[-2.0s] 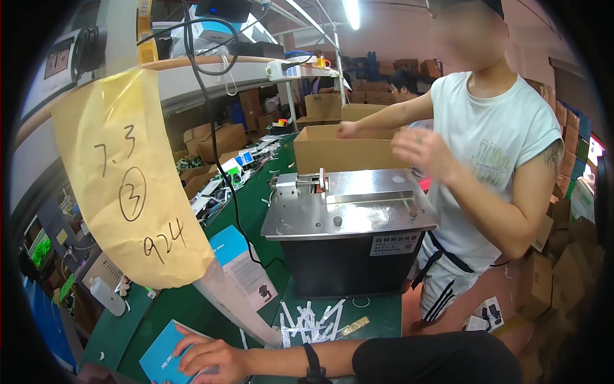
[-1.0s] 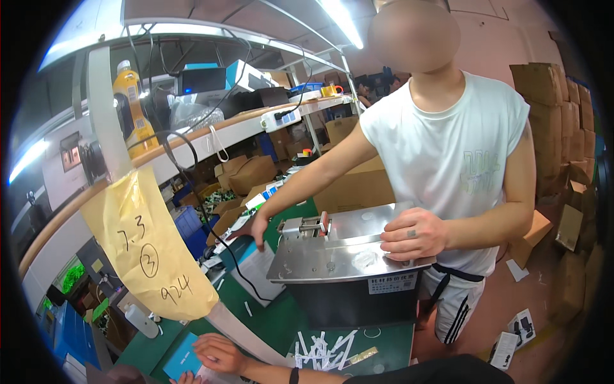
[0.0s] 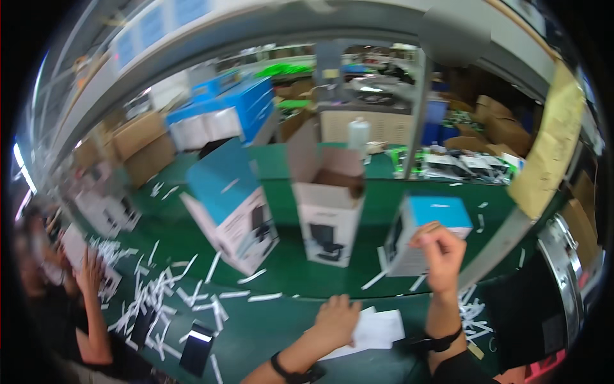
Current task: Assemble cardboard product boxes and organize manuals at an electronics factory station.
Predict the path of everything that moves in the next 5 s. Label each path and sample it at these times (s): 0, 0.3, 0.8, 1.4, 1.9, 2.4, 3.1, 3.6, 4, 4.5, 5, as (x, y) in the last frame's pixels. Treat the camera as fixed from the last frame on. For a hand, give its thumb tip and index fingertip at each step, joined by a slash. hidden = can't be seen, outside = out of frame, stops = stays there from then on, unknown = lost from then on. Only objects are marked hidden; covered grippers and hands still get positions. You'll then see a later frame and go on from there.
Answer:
white product box with blue lid: (329, 211) (329, 211) (329, 225) (332, 222) (355, 218) (368, 231) (368, 228) (374, 229) (372, 229) (386, 222) (394, 227)
white folded paper manual: (365, 329) (353, 331) (241, 246) (262, 248) (324, 162) (321, 157) (347, 175) (369, 182) (348, 180) hidden hidden
left hand: (350, 341)/(352, 308) (344, 319)/(353, 303) (245, 256)/(242, 237) (258, 254)/(245, 235) (324, 179)/(309, 189) (327, 189)/(309, 190) (342, 193)/(331, 195) (356, 210)/(343, 202) (351, 214)/(331, 195) (376, 181)/(352, 128) (376, 203)/(368, 194)
right hand: (420, 236)/(418, 244) (376, 220)/(387, 199) (295, 227)/(309, 207) (326, 264)/(328, 261) (343, 252)/(348, 246) (421, 213)/(429, 211) (394, 222)/(404, 208) (401, 222)/(410, 209) (396, 228)/(407, 214) (409, 220)/(418, 207) (419, 224)/(430, 211)

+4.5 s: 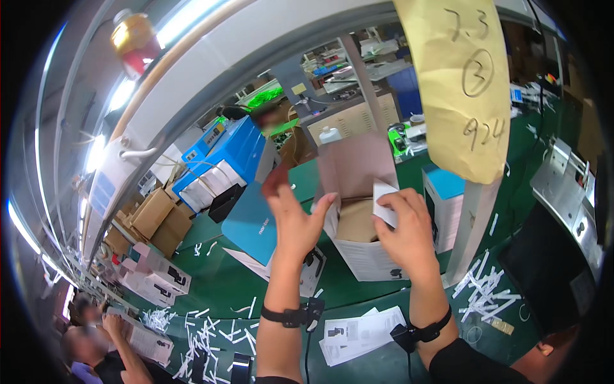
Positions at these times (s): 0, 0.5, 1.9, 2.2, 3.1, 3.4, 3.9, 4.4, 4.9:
white product box with blue lid: (363, 226) (379, 226) (411, 231) (380, 241) (389, 241) (400, 239) (408, 241) (407, 228) (416, 226)
left hand: (331, 195)/(286, 162) (349, 211)/(340, 204) (385, 215)/(374, 192) (356, 239)/(317, 207) (369, 239)/(361, 227) (399, 263)/(385, 236) (407, 266)/(394, 246) (404, 242)/(399, 237) (327, 270)/(329, 265)
right hand: (379, 220)/(385, 203) (392, 219)/(400, 203) (422, 206)/(421, 214) (391, 228)/(392, 186) (396, 228)/(401, 213) (419, 234)/(416, 223) (413, 264)/(423, 242) (420, 239)/(428, 232) (441, 222)/(437, 204)

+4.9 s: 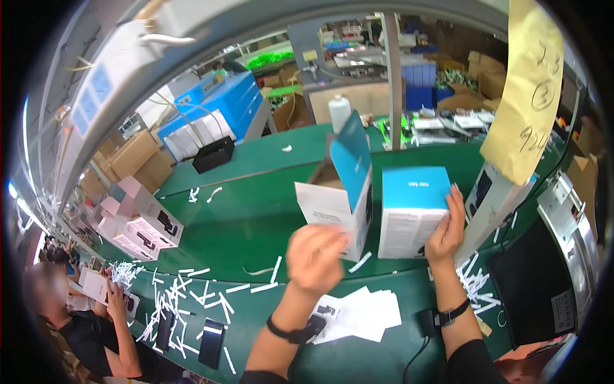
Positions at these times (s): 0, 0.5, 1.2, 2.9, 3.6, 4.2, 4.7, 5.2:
white product box with blue lid: (413, 213) (450, 206) stops
white product box with blue lid: (339, 202) (339, 202) (346, 210) (359, 209) (378, 225) (381, 216) (387, 210) (400, 217)
white folded paper manual: (345, 315) (353, 324) (331, 276) hidden hidden hidden hidden hidden
left hand: (335, 241)/(340, 235) (362, 326)/(362, 281) (325, 301)/(327, 284) (345, 220)/(329, 183) (376, 240)/(366, 217) (382, 245)/(369, 225) (385, 252)/(370, 238) (385, 232)/(378, 232)
right hand: (450, 213)/(448, 195) (307, 223)/(306, 182) (385, 198)/(402, 166) (385, 208)/(374, 202) (393, 237)/(397, 210) (407, 229)/(408, 222) (405, 267)/(413, 235) (417, 227)/(422, 227)

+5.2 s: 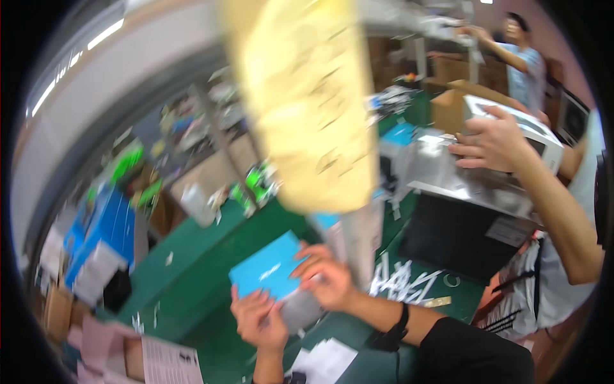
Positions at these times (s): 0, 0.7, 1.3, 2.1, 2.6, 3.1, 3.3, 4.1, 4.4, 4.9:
white product box with blue lid: (278, 283) (383, 244) stops
white product box with blue lid: (158, 360) (158, 360) (158, 359) (214, 324) (270, 313) stops
white folded paper manual: (324, 362) (322, 354) (314, 358) outside hidden hidden hidden (426, 357) (411, 371) outside
left hand: (277, 301)/(271, 304) (320, 372)/(294, 349) (308, 356)/(298, 340) (202, 383)/(180, 371) (195, 376)/(183, 367) (294, 382)/(261, 365) (344, 377)/(317, 371) (400, 378)/(393, 371) outside/(385, 378) outside
right hand: (299, 282)/(304, 279) (306, 299)/(300, 305) (168, 345)/(150, 341) (236, 351)/(233, 349) (316, 364)/(317, 360) (422, 337)/(429, 333) (430, 328)/(433, 324) (476, 367)/(475, 365) (474, 375)/(471, 375) outside

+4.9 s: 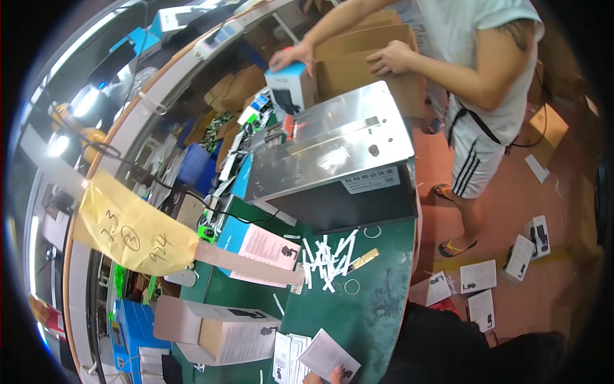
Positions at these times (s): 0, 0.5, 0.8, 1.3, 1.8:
white folded paper manual: (329, 358) (334, 371) (323, 362) (328, 355) (332, 348)
left hand: (338, 366)/(334, 360) (342, 376)/(334, 371) (319, 372)/(313, 367) (335, 359)/(316, 354) (341, 362)/(327, 354)
right hand: (489, 305)/(480, 309) (409, 197)/(395, 185) (337, 52)/(317, 50) (424, 254)/(424, 251) (404, 294)/(392, 290)

